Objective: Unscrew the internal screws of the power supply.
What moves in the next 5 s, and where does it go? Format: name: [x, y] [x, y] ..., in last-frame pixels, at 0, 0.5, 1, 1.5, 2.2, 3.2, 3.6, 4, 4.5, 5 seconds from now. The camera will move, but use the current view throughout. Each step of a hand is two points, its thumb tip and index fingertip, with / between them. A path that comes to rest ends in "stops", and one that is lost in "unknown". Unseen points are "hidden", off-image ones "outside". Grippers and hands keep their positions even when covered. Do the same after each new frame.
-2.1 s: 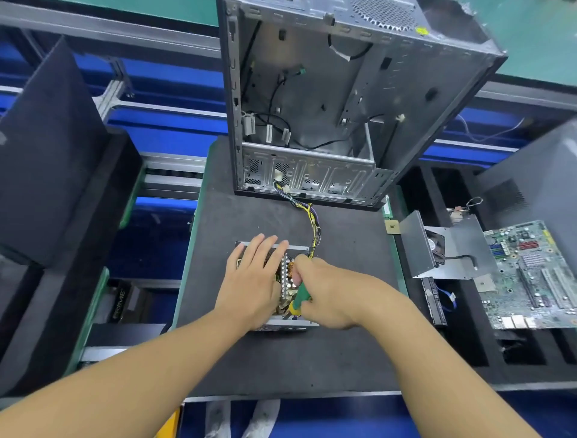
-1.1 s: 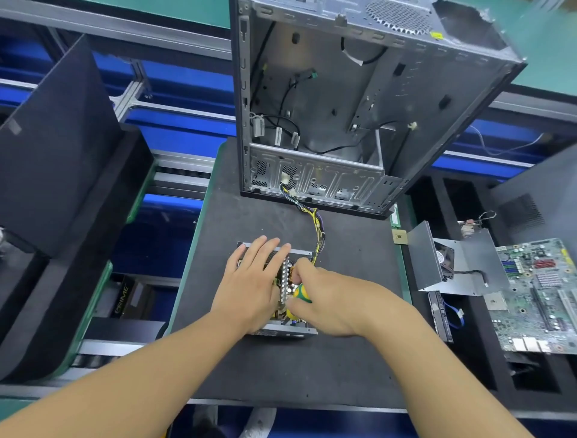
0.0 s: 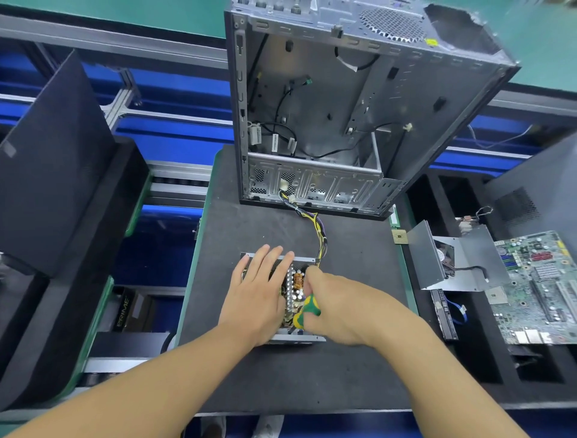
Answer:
right hand: [305, 311]/[311, 295] [297, 293]/[315, 292] [298, 282]/[316, 293] [296, 297]/[312, 295] [287, 293]/[308, 290] [303, 317]/[307, 295] [303, 289]/[316, 293] [297, 310]/[312, 294] [302, 315]/[310, 292] [302, 301]/[313, 291]

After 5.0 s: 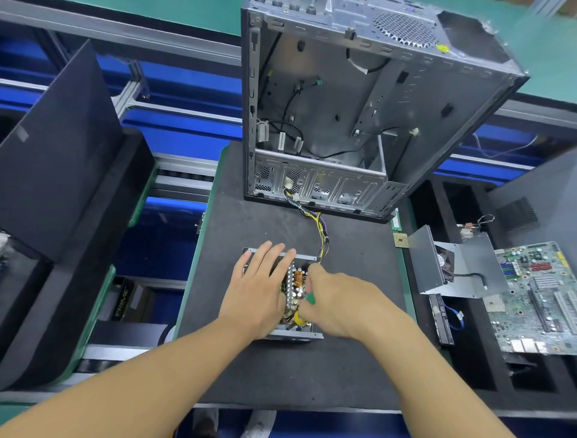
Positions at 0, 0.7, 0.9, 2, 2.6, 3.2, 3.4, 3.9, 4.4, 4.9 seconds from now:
right hand: [302, 298]/[314, 289] [300, 306]/[313, 288] [292, 313]/[313, 286] [307, 304]/[313, 288] [301, 303]/[308, 286] [304, 291]/[310, 280] [298, 299]/[307, 283] [300, 306]/[307, 288] [303, 289]/[313, 286] [300, 277]/[316, 287]

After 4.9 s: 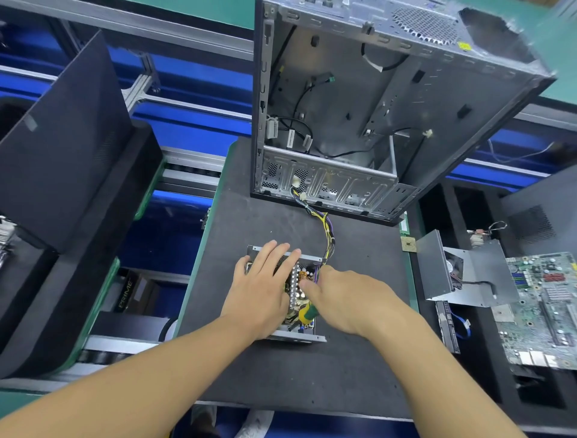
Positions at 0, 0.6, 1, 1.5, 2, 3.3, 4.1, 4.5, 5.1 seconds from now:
green and yellow screwdriver: [309, 312] [306, 310] [310, 304] [307, 311] [310, 311] [308, 314] [303, 319] [304, 322] [354, 293]
left hand: [281, 290]/[293, 249] [282, 288]/[294, 248] [279, 293]/[293, 251] [280, 293]/[293, 252] [279, 292]/[294, 251] [281, 326]/[282, 313] [287, 323]/[293, 315] [292, 318]/[296, 311] [284, 316]/[287, 325]
right hand: [305, 278]/[321, 289] [298, 277]/[321, 290] [305, 304]/[315, 289] [307, 288]/[319, 295] [309, 283]/[318, 288] [324, 300]/[310, 291] [317, 306]/[312, 287] [326, 321]/[304, 300] [356, 288]/[349, 282]

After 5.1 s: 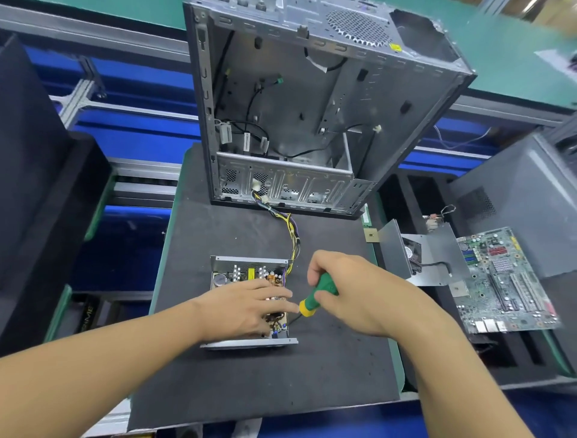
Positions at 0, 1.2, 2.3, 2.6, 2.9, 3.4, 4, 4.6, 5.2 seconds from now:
green and yellow screwdriver: [317, 294] [315, 300] [283, 307] [284, 306] [284, 307] [285, 308] [284, 307] [268, 315] [267, 323]
left hand: [256, 323]/[259, 332] [264, 319]/[255, 331] [248, 291]/[257, 263] [247, 294]/[256, 263] [249, 294]/[254, 254] [251, 295]/[256, 254] [250, 296]/[255, 253] [250, 297]/[253, 255] [248, 296]/[255, 249]
right hand: [319, 288]/[312, 283] [312, 296]/[309, 291] [281, 302]/[277, 297] [282, 301]/[277, 297] [282, 301]/[278, 297] [281, 303]/[278, 298] [284, 302]/[280, 298] [262, 320]/[269, 306] [261, 294]/[273, 298]

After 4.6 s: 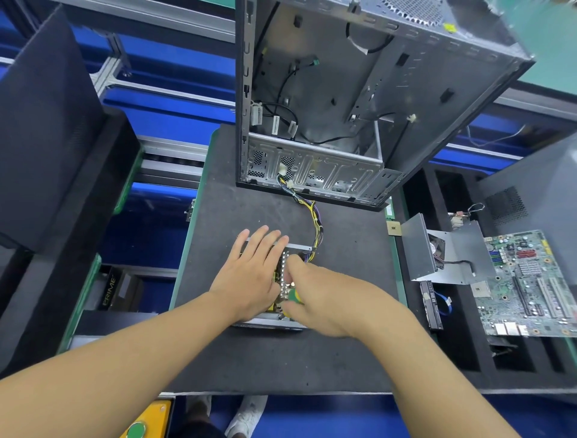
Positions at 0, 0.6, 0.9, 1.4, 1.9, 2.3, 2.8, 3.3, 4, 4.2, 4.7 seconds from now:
right hand: [288, 300]/[295, 287] [288, 275]/[301, 280] [291, 298]/[293, 289] [288, 298]/[290, 295] [290, 283]/[298, 297] [294, 307]/[295, 290] [296, 304]/[300, 288] [296, 295]/[300, 281] [296, 302]/[297, 286] [291, 266]/[312, 280] [291, 282]/[307, 276]

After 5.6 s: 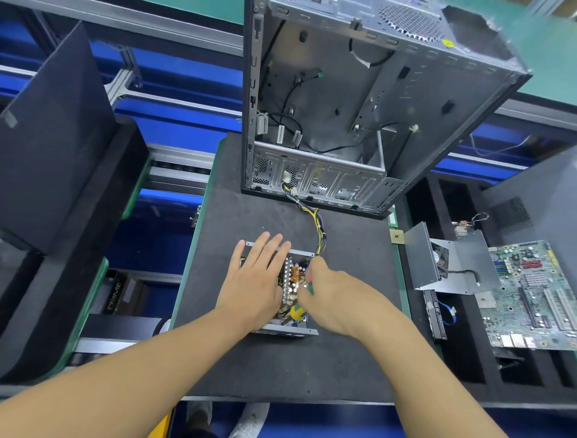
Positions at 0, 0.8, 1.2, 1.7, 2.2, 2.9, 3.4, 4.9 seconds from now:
green and yellow screwdriver: [303, 302] [304, 298] [304, 302] [300, 311] [299, 311] [297, 304] [297, 303] [337, 295]
left hand: [276, 282]/[284, 240] [274, 282]/[283, 241] [275, 280]/[284, 240] [274, 281]/[284, 239] [276, 281]/[284, 239] [274, 280]/[283, 240] [275, 282]/[283, 240] [279, 308]/[280, 318]
right hand: [299, 285]/[311, 283] [297, 300]/[307, 282] [305, 298]/[305, 282] [302, 284]/[315, 281] [298, 278]/[313, 280] [295, 305]/[298, 287] [298, 299]/[296, 281] [342, 295]/[326, 280]

